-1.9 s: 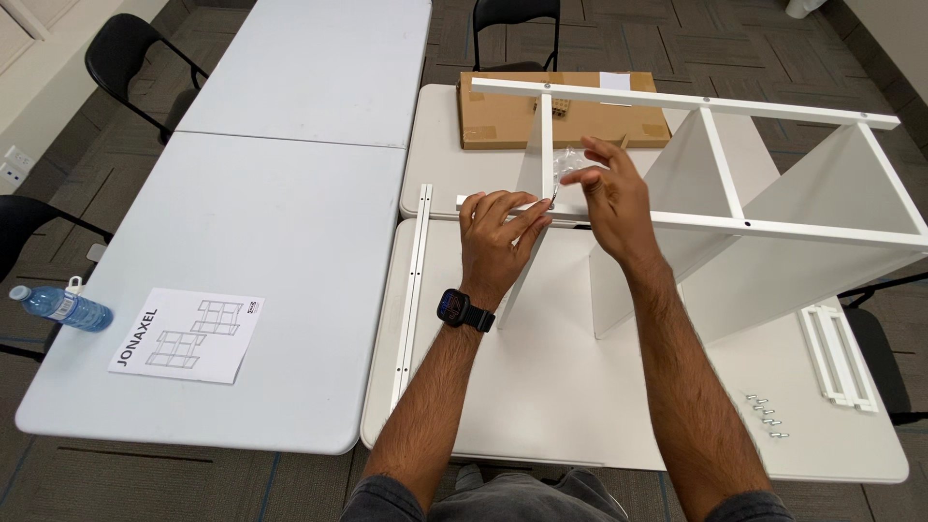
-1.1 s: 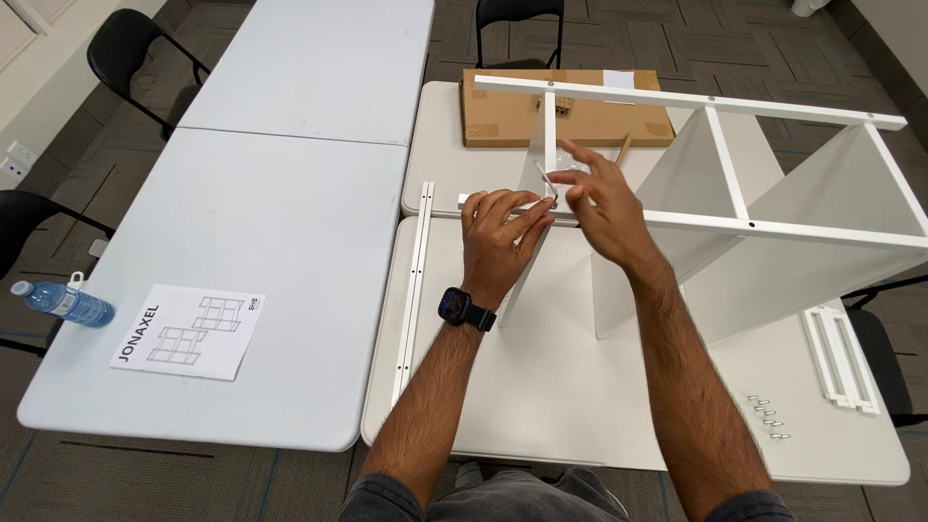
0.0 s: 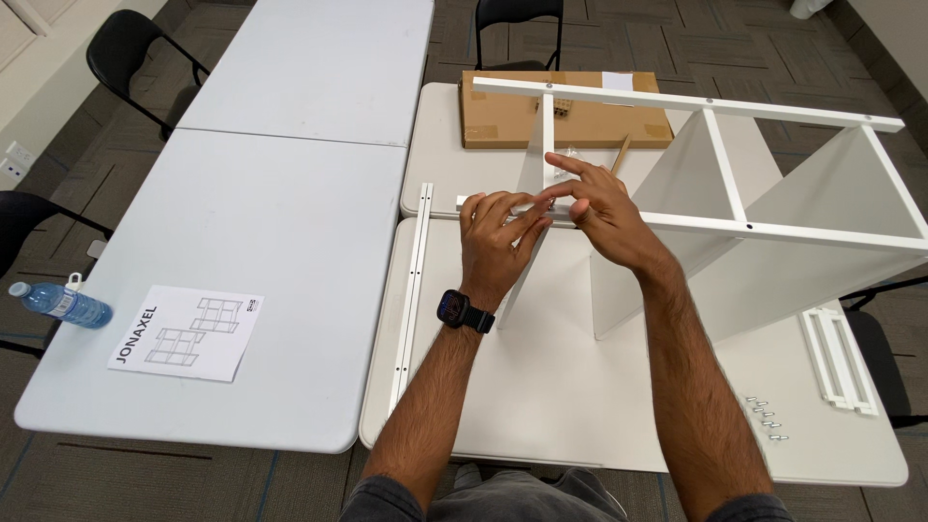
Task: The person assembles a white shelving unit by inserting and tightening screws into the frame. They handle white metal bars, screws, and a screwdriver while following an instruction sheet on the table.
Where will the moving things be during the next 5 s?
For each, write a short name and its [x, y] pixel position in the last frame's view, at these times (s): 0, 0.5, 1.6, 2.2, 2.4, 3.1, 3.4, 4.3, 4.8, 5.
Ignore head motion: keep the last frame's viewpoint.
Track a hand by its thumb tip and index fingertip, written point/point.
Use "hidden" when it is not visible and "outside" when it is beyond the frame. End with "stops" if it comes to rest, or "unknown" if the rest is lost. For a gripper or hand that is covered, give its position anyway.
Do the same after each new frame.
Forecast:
small metal Allen key: [548, 204] [562, 182] hidden [558, 197] [558, 193] [559, 187] [559, 187] hidden hidden hidden
left hand: [548, 219]/[548, 205] [548, 220]/[551, 202] [547, 219]/[545, 209] [548, 220]/[549, 202] [549, 219]/[549, 202] [553, 207]/[551, 199] [558, 206]/[549, 203] stops
right hand: [571, 204]/[534, 190] [584, 168]/[565, 187] [556, 206]/[534, 198] [566, 196]/[565, 193] [567, 191]/[562, 189] [575, 184]/[565, 181] [574, 182]/[565, 179] [701, 239]/[712, 221] [804, 228]/[770, 242] [804, 221]/[767, 223]

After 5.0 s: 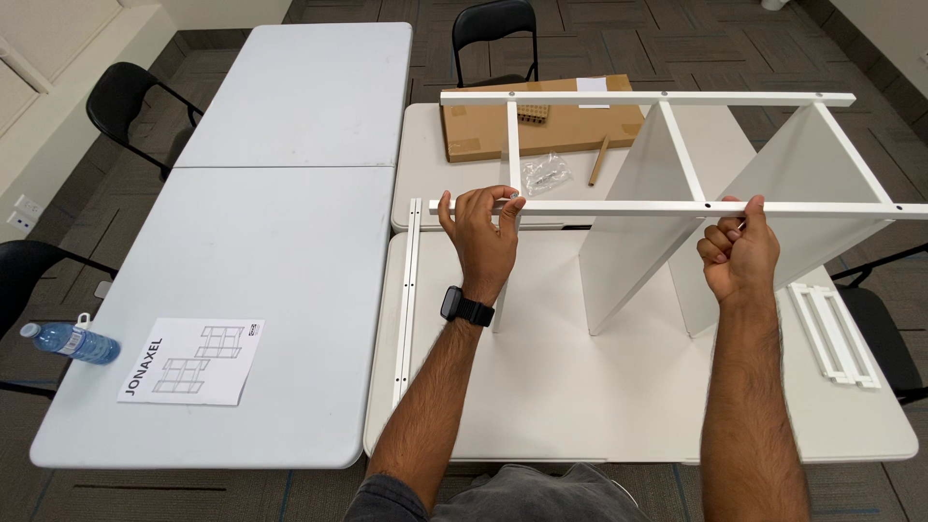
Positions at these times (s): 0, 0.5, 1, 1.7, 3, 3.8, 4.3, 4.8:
long white metal bar with holes: [682, 207] [678, 215] [622, 218] [405, 315] [423, 312] [422, 322] [413, 324] [410, 324]
left hand: [520, 197]/[515, 201] [436, 215]/[446, 211] [358, 347]/[372, 342] [347, 519]/[355, 508] [416, 417]/[425, 421] [410, 436]/[425, 446] [426, 453]/[417, 475] [429, 448]/[414, 472]
right hand: [760, 196]/[727, 201] [761, 204]/[736, 210] [621, 216]/[596, 224] [391, 315]/[391, 334] [424, 394]/[437, 399] [428, 388]/[440, 395] [423, 391]/[433, 397] [425, 404]/[433, 407]

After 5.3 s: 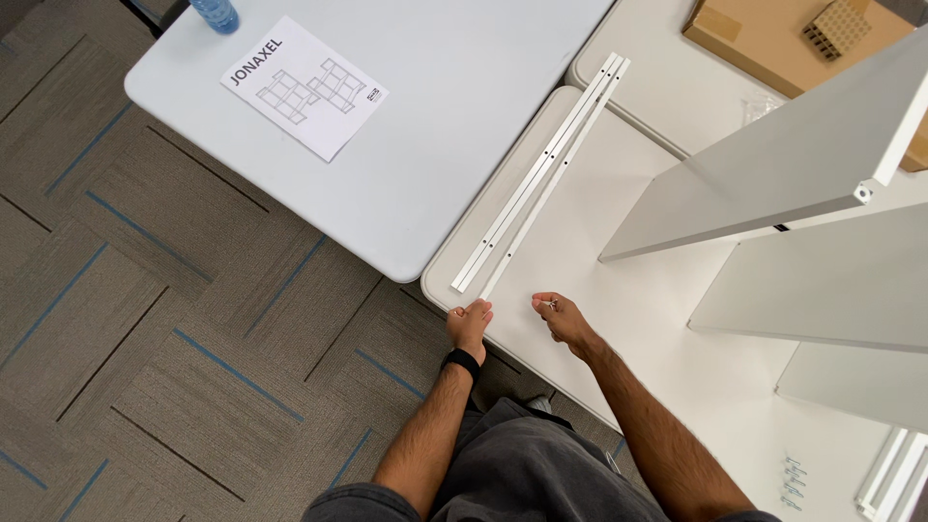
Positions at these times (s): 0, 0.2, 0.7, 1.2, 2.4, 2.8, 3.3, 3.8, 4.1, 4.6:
small metal Allen key: [550, 304] [557, 309] [555, 312] [558, 315] [561, 319] [560, 320] hidden hidden hidden hidden
left hand: [487, 303]/[463, 312] [483, 304]/[462, 310] [483, 298]/[464, 304] [473, 298]/[456, 304] [470, 295]/[450, 302] [470, 295]/[450, 303] [473, 295]/[482, 304] [599, 286]/[605, 306] [668, 330]/[686, 343] [765, 413]/[768, 433]
right hand: [535, 301]/[534, 300] [542, 307]/[541, 304] [542, 309]/[540, 307] [543, 314]/[541, 312] [547, 317]/[544, 316] [546, 317]/[544, 315] [550, 312]/[544, 318] [598, 313]/[595, 317] [658, 352]/[659, 353] [760, 430]/[764, 429]

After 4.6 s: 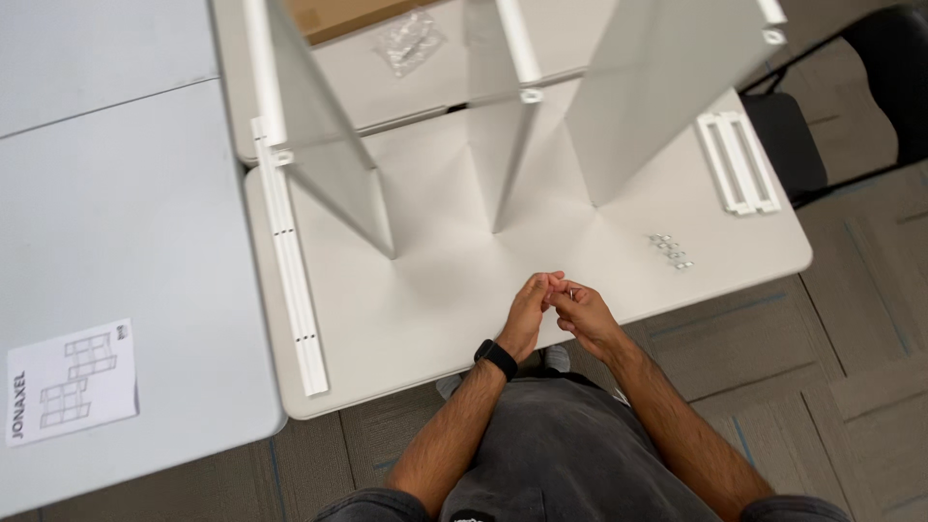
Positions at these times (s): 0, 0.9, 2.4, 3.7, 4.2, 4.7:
left hand: [542, 275]/[560, 284] [631, 290]/[623, 275] [610, 289]/[608, 280] outside [561, 3]/outside unknown
right hand: [541, 296]/[544, 291] [687, 286]/[690, 282] [713, 259]/[721, 263] outside outside outside

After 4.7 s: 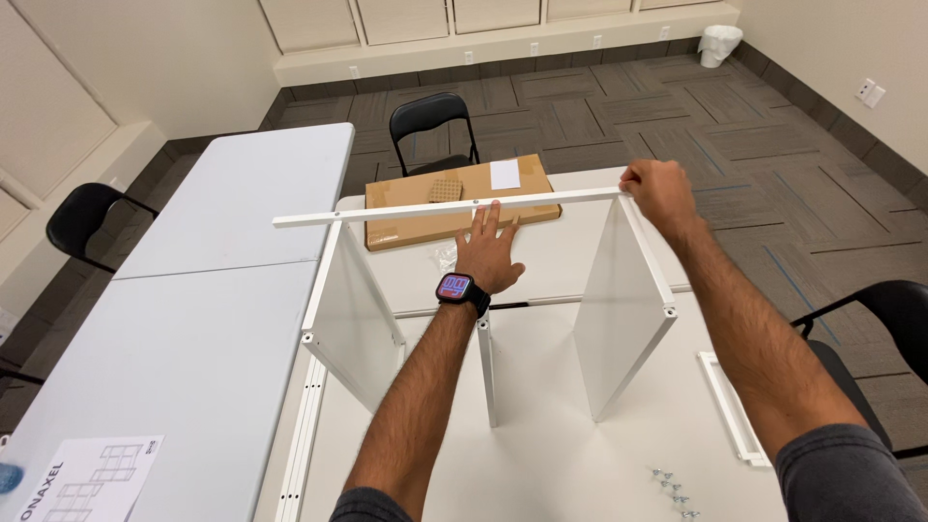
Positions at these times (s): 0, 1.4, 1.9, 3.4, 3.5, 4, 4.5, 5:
right hand: [626, 184]/[623, 182] [630, 185]/[633, 190] [640, 192]/[638, 197] [638, 196]/[629, 185] [638, 195]/[629, 184] [643, 195]/[632, 181] [651, 184]/[644, 183] [643, 184]/[644, 178]

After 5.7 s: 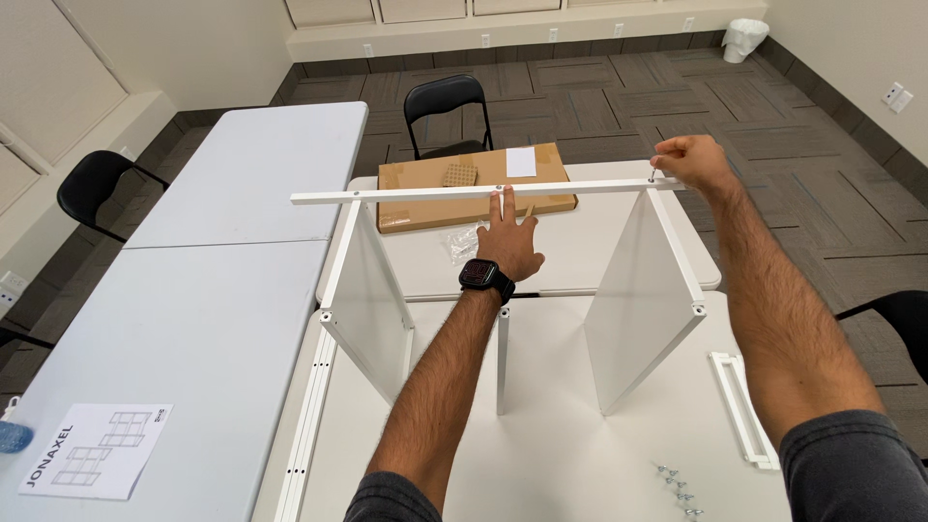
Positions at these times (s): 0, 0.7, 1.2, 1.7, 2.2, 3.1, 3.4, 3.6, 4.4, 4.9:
right hand: [653, 161]/[656, 148] [658, 187]/[645, 182] [695, 171]/[674, 183] [670, 167]/[637, 170] [697, 168]/[668, 178] [695, 166]/[666, 182] [691, 169]/[663, 172] [679, 163]/[653, 167] [696, 168]/[668, 180] [671, 166]/[648, 166]

